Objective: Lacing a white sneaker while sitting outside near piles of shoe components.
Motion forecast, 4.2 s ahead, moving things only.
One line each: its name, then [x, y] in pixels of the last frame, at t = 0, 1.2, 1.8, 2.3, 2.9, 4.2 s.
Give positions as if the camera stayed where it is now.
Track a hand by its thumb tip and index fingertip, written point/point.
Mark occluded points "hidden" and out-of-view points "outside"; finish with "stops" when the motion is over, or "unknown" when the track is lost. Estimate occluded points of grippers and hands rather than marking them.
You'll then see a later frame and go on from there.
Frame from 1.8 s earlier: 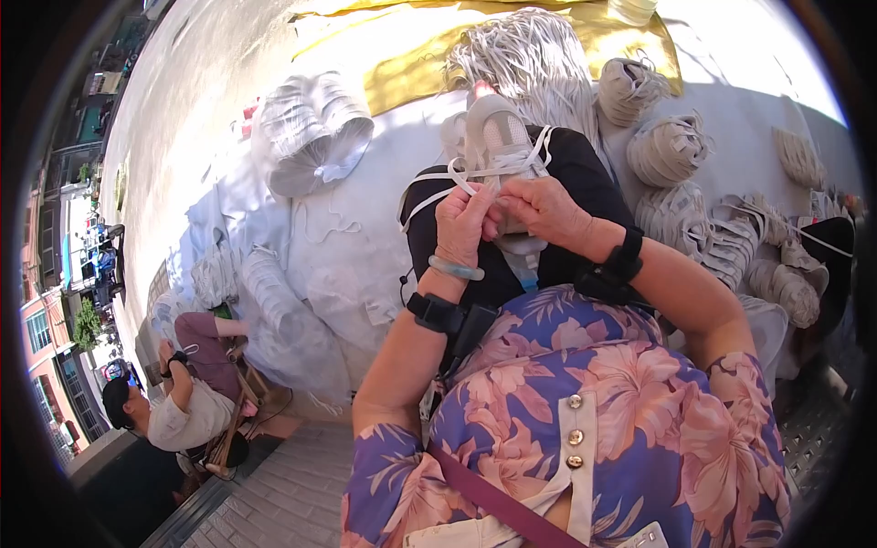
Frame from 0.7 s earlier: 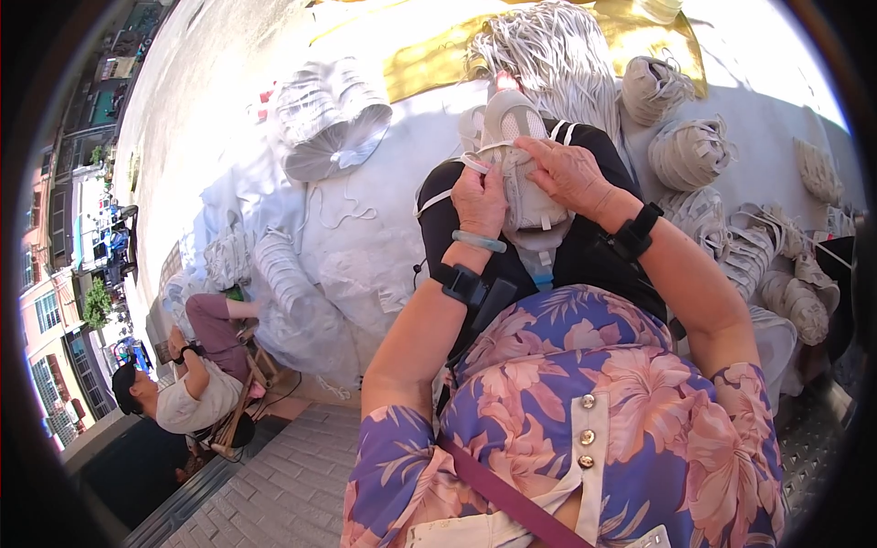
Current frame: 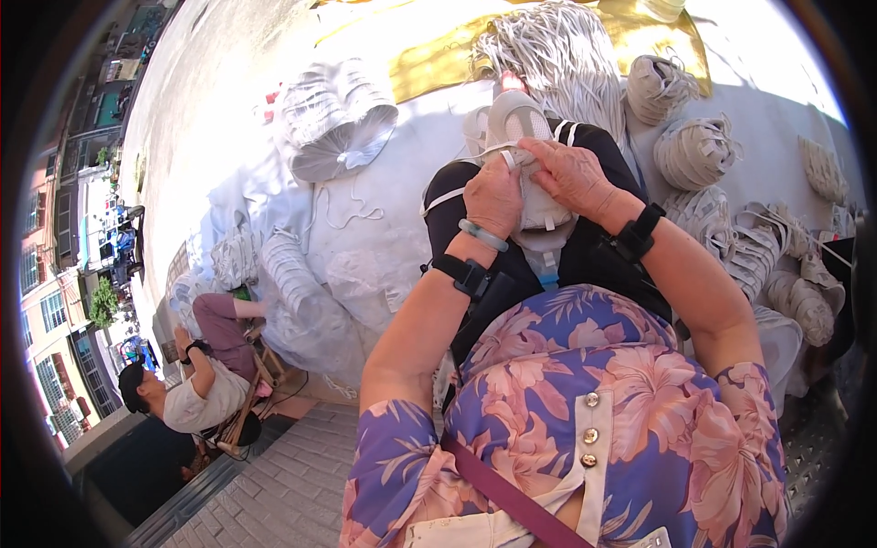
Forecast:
white flat shoelace: [504, 151] [511, 155] [542, 177] [533, 180] [517, 170] [542, 156]
left hand: [514, 166]/[508, 164] [507, 191]/[508, 169] [504, 189]/[492, 180] [485, 158]/[470, 144] [476, 151]/[487, 150] [538, 179]/[536, 173]
right hand: [539, 174]/[523, 143] [541, 189]/[545, 191] [718, 251]/[725, 252] [591, 206]/[588, 185] [578, 194]/[582, 191] [544, 197]/[558, 169]

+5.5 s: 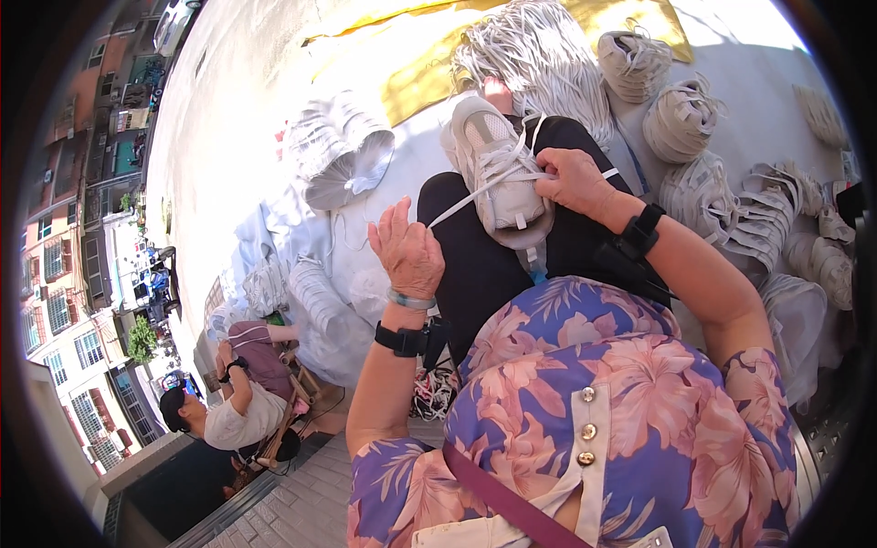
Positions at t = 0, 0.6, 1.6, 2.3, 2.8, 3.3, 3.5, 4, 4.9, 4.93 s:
left hand: [426, 234]/[422, 236] [389, 265]/[380, 258] [489, 196]/[485, 193] [484, 192]/[480, 190] [433, 235]/[426, 240] [423, 237]/[424, 240] [402, 255]/[402, 256] [299, 330]/[298, 331] [468, 184]/[468, 193] [467, 184]/[467, 192]
right hand: [542, 185]/[543, 168] [534, 168]/[531, 152] [516, 171]/[547, 166] [515, 164]/[544, 162] [527, 166]/[536, 165] [569, 178]/[576, 171] [605, 172]/[602, 160] [796, 160]/[795, 150] [530, 153]/[525, 156] [531, 153]/[526, 156]

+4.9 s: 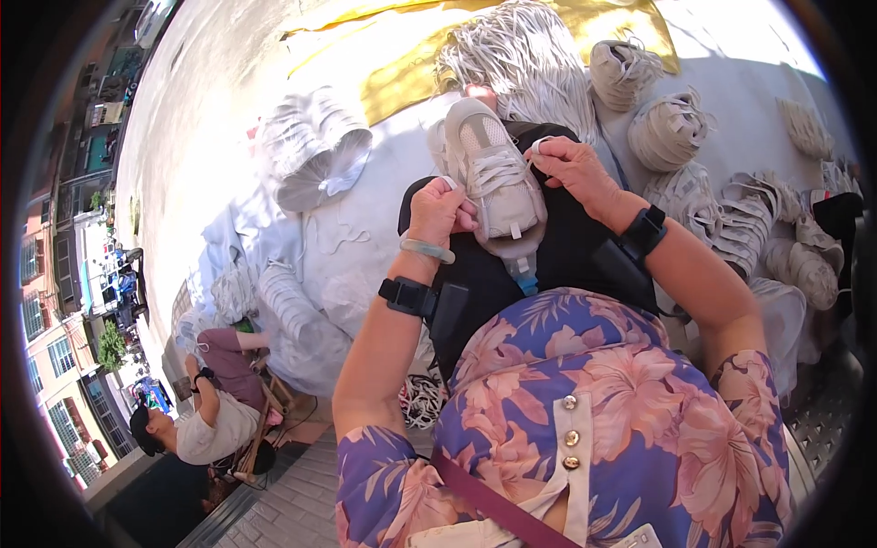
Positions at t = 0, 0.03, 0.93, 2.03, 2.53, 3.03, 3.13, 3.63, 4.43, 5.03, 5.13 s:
white flat shoelace: [495, 173] [495, 172] [498, 173] [476, 174] [473, 171] [476, 170] [475, 170] [486, 170] [481, 170] [497, 176] [495, 174]
left hand: [466, 185]/[465, 195] [465, 185]/[464, 194] [467, 202]/[467, 201] [466, 186]/[465, 183] [469, 183]/[468, 182] [468, 183]/[467, 176] [472, 183]/[470, 175] [501, 206]/[473, 188] [486, 205]/[480, 189] [573, 205]/[569, 204] [568, 213]/[566, 209]
right hand: [533, 158]/[527, 161] [535, 157]/[528, 160] [537, 161]/[541, 164] [517, 192]/[500, 179] [519, 182]/[499, 163] [516, 184]/[497, 162] [516, 184]/[498, 164] [518, 192]/[508, 184] [516, 195]/[515, 193] [600, 214]/[611, 215] [591, 219]/[602, 218]

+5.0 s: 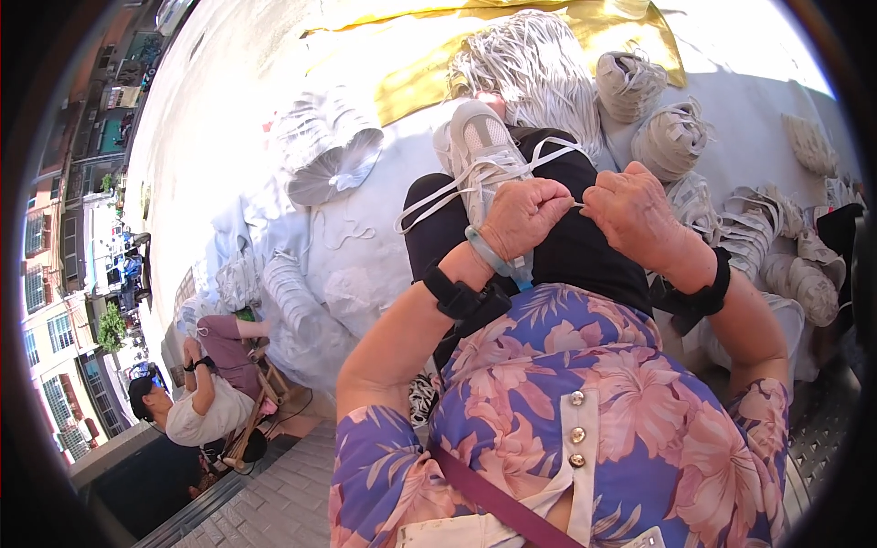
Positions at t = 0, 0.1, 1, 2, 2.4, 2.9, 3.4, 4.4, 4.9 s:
white flat shoelace: [493, 173] [492, 171] [506, 173] [509, 173] [510, 173] [515, 172] [518, 181] [519, 179] [502, 181]
left hand: [565, 202]/[562, 202] [560, 210]/[559, 207] [493, 207]/[488, 199] [496, 197]/[492, 192] [495, 195]/[491, 189] [497, 183]/[493, 171] [484, 176]/[490, 163] [480, 202]/[467, 187] [496, 220]/[484, 214]
right hand: [591, 211]/[602, 212] [582, 216]/[592, 215] [520, 204]/[543, 195] [522, 203]/[547, 197] [522, 189]/[534, 181] [552, 190]/[553, 185] [571, 194]/[566, 178] [702, 217]/[702, 214] [540, 213]/[534, 182]

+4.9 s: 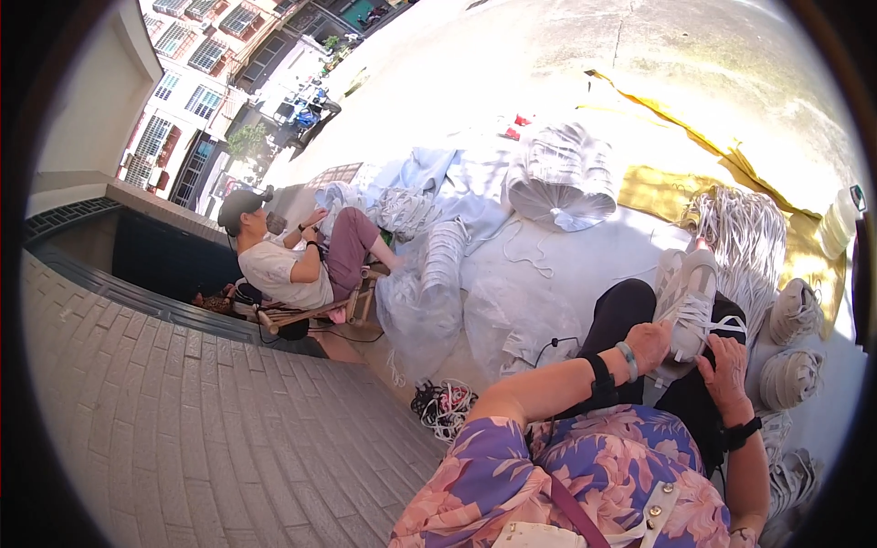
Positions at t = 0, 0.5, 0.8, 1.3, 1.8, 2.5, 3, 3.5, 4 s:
white sneaker: [688, 312] [691, 303] [687, 303] [690, 300] [694, 294] [696, 297] [690, 294] [690, 308] [691, 309]
white flat shoelace: [696, 321] [698, 306] [693, 307] [695, 309] [708, 324] [710, 313] [709, 313] [678, 314] [676, 314]
left hand: [666, 343]/[662, 332] [669, 323]/[667, 315] [670, 329]/[668, 319] [669, 320]/[667, 312] [699, 322]/[696, 319] [704, 324]/[699, 322] [701, 327]/[698, 322] [568, 305]/[562, 307] [525, 337]/[522, 333]
right hand: [701, 361]/[712, 338] [698, 346]/[711, 319] [697, 343]/[715, 327] [690, 341]/[716, 320] [700, 340]/[713, 328] [713, 333]/[715, 329] [704, 335]/[705, 335] [706, 342]/[708, 327] [708, 340]/[711, 323]

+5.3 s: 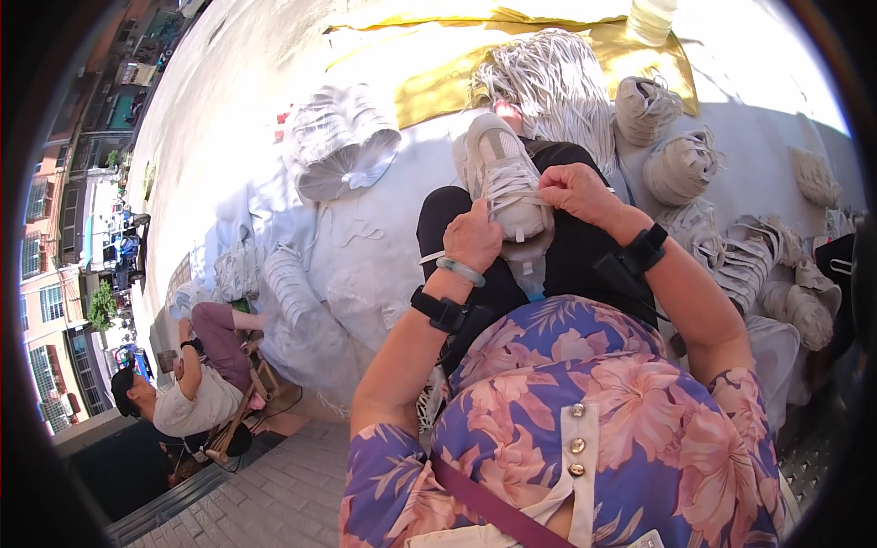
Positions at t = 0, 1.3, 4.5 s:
white flat shoelace: [511, 189] [506, 195] [563, 158]
left hand: [492, 222]/[483, 213] [459, 235]/[452, 244] [482, 220]/[475, 227]
right hand: [541, 196]/[545, 196] [532, 201]/[537, 178] [740, 141]/[738, 139]

